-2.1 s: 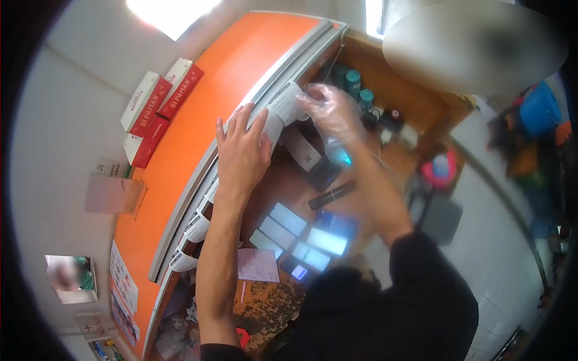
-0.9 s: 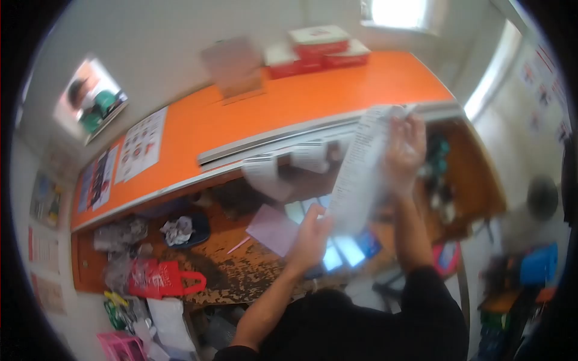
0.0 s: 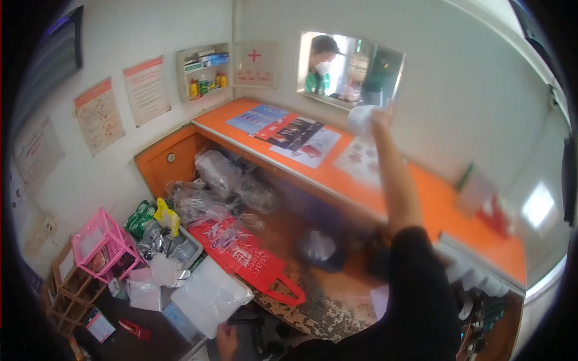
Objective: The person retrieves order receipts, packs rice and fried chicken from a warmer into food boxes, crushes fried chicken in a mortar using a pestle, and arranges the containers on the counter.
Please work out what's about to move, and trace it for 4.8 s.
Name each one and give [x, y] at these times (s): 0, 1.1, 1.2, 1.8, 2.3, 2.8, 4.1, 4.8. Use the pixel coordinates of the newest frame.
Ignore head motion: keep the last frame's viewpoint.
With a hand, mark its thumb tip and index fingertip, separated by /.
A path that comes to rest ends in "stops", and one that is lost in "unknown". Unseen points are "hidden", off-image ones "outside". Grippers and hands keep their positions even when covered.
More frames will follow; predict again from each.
left hand: [232, 328]/[228, 325] [265, 225]/[262, 224] [265, 231]/[262, 230] outside unknown
right hand: [376, 103]/[377, 103] [362, 111]/[364, 111] [362, 111]/[364, 109] [221, 323]/[209, 314] unknown

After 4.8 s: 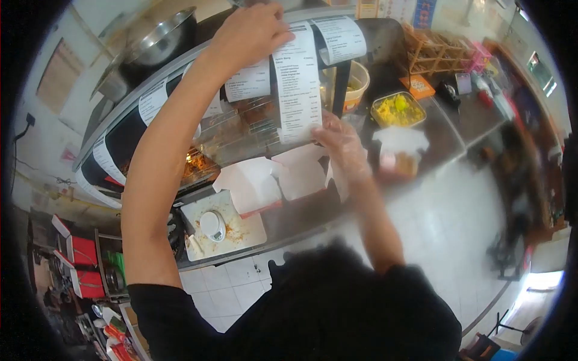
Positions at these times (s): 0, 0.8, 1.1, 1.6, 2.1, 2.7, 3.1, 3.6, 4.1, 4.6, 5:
printed order receipt: [297, 85] [300, 86] [299, 86] [292, 61] [292, 61] [292, 61] [292, 61] hidden hidden hidden hidden
white food box with wrapped rice: [338, 178] [338, 178] [338, 178] [338, 178] [338, 178] [346, 155] [332, 183] [185, 224] [192, 213] [183, 218] [197, 212]
small white kitchen scale: [212, 226] [212, 226] [212, 226] [212, 226] [212, 226] [212, 226] [212, 226] [217, 226] [221, 226] [225, 226] [224, 229]
left hand: [289, 36]/[281, 31] [293, 44]/[283, 31] [295, 50]/[284, 29] [301, 70]/[303, 38] [313, 247]/[310, 234] [349, 184]/[347, 188] [343, 215]/[341, 213] [204, 247]/[201, 248] [214, 234]/[215, 234] [194, 231]/[190, 224] [202, 233]/[195, 225]
right hand: [318, 130]/[314, 116] [320, 138]/[317, 129] [319, 139]/[315, 128] [384, 176]/[382, 173] [417, 159]/[420, 158] [406, 171]/[409, 166] [415, 160]/[416, 152] [264, 249]/[264, 247] [218, 242]/[211, 234] [225, 247]/[218, 237] [201, 237]/[199, 226]

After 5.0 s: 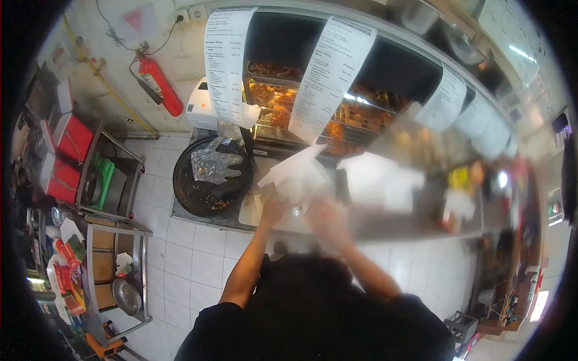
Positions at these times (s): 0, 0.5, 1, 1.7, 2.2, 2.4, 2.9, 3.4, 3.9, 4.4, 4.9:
handful of fried chicken bits: hidden hidden hidden hidden hidden hidden [364, 95] [366, 95] [314, 169] [306, 178] [306, 178]
left hand: [285, 201]/[277, 187] [275, 232]/[266, 220] [246, 247]/[237, 239] [253, 246]/[242, 237] [252, 243]/[242, 233] [250, 246]/[240, 237] [253, 239]/[242, 229] [251, 248]/[240, 237] [272, 238]/[265, 229] [269, 199]/[265, 200] [263, 232]/[260, 231]
right hand: [318, 210]/[320, 197] [372, 100]/[371, 86] [365, 85]/[366, 77] [372, 99]/[369, 94] [376, 110]/[374, 94] [366, 92]/[369, 90] [356, 98]/[365, 92] [371, 103]/[363, 90] [314, 170]/[312, 162] [360, 142]/[363, 127] [358, 104]/[360, 101]

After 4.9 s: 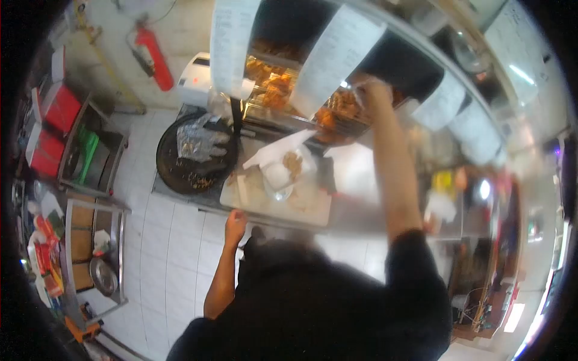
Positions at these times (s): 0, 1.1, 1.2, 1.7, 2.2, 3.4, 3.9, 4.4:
handful of fried chicken bits: hidden [348, 99] [318, 128] [303, 158] [294, 168] [298, 173] stops
small fried chicken scrap: hidden hidden hidden hidden hidden [203, 147] [174, 161] [174, 161]
left hand: [245, 215]/[241, 213] [228, 222]/[222, 216] [229, 223]/[223, 217] [233, 226]/[227, 219] [246, 214]/[241, 208] [231, 226]/[227, 220] [214, 244]/[211, 239] [219, 226]/[216, 220]
right hand: [356, 94]/[357, 91] [338, 107]/[335, 98] [314, 133]/[314, 124] [299, 155]/[299, 151] [293, 170]/[291, 164] [210, 161]/[210, 164] [360, 116]/[366, 99] [367, 81]/[367, 77]

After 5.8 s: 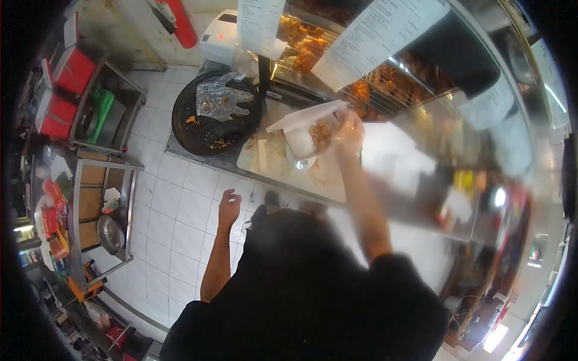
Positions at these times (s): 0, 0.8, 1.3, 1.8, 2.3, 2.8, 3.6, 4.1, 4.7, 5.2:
white food box with wrapped rice: [310, 134] [310, 134] [310, 134] [306, 130] [305, 132] [305, 132] [305, 132] [307, 132] [337, 167] [436, 205]
few fried chicken bits: [336, 129] [324, 133] [324, 133] hidden hidden hidden hidden hidden hidden hidden
few fried chicken bits: hidden hidden hidden hidden [407, 59] [350, 118] [324, 135] hidden hidden hidden
left hand: [239, 197]/[234, 190] [238, 199]/[234, 192] [293, 146]/[287, 146] [283, 136]/[278, 138] [252, 187]/[247, 179] [243, 185]/[235, 176] [243, 187]/[235, 178] [285, 164]/[279, 160] [288, 167]/[283, 164] [423, 199]/[417, 198]
right hand: [349, 114]/[345, 114] [381, 142]/[379, 133] [378, 165]/[373, 160] [382, 149]/[381, 138] [400, 58]/[400, 55] [349, 125]/[355, 115] [384, 141]/[387, 131] [252, 139]/[253, 128] [403, 225]/[396, 223] [398, 268]/[394, 266]

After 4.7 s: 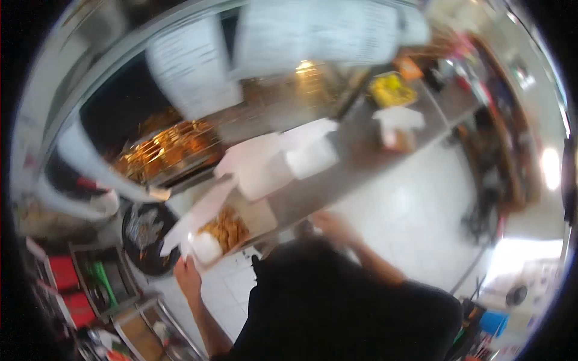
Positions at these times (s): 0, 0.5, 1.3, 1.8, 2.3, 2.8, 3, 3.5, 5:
prefilled white meal box: [398, 129] [398, 129] [409, 122] [407, 113] [383, 128] [383, 128] [383, 128] [383, 128] hidden
white food box with wrapped rice: [213, 230] [370, 146] [367, 136] [379, 135] [379, 135] [379, 135] [379, 135] [379, 135] hidden
white paper food box: [256, 167] [256, 167] [256, 167] [256, 167] [256, 181] [198, 216] [198, 217] [198, 213] [141, 262]
large fried chicken piece: hidden hidden hidden hidden hidden hidden [118, 174] [118, 181] [144, 259]
left hand: [189, 255]/[188, 254] [349, 156]/[344, 159] [352, 149]/[351, 150] [349, 167]/[348, 163] [242, 207]/[239, 207] [196, 237]/[190, 232] [193, 240]/[182, 236] [193, 233]/[186, 230] [144, 285]/[148, 284]
right hand: [318, 220]/[315, 220] [381, 232]/[379, 231] [393, 142]/[393, 142] [395, 140]/[397, 138] [266, 225]/[265, 218] [147, 226]/[137, 213] [122, 191]/[117, 176] [116, 193]/[121, 171] [159, 240]/[154, 225]

